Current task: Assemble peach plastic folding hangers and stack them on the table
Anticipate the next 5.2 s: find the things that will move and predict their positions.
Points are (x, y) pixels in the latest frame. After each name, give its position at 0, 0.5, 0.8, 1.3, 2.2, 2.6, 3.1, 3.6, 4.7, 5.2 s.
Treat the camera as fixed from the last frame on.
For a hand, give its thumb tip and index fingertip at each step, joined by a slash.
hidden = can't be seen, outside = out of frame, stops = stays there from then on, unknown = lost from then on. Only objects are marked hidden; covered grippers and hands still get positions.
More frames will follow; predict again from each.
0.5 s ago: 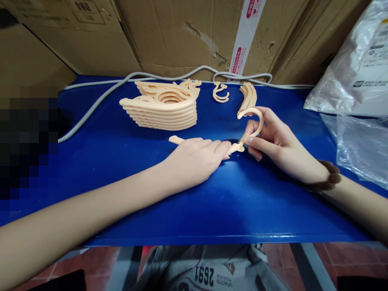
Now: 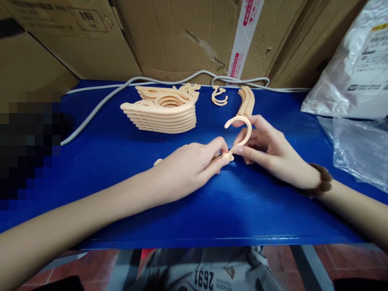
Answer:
peach plastic hanger hook: (249, 129) (239, 132) (232, 125) (233, 126) (235, 128) (235, 128) (235, 129) (235, 128) (227, 118) (227, 121)
peach plastic hanger arm: (195, 166) (205, 175) (197, 172) (199, 172) (199, 173) (200, 173) (200, 173) (200, 173) (197, 167) (198, 167)
peach plastic hanger arm: (252, 100) (252, 100) (252, 100) (252, 100) (252, 100) (254, 101) (262, 99) (264, 99) (258, 147) (251, 152)
left hand: (229, 161)/(226, 161) (232, 159)/(232, 156) (227, 149)/(233, 146) (228, 150)/(233, 147) (229, 152)/(234, 151) (229, 153)/(234, 151) (229, 153)/(234, 151) (229, 152)/(234, 151) (228, 139)/(231, 144) (228, 141)/(232, 145)
right hand: (234, 148)/(230, 125) (246, 123)/(248, 113) (257, 105)/(263, 100) (239, 99)/(255, 91) (248, 96)/(253, 93) (252, 96)/(254, 92) (262, 89)/(259, 100) (262, 88)/(256, 99) (247, 147)/(233, 145) (242, 156)/(229, 151)

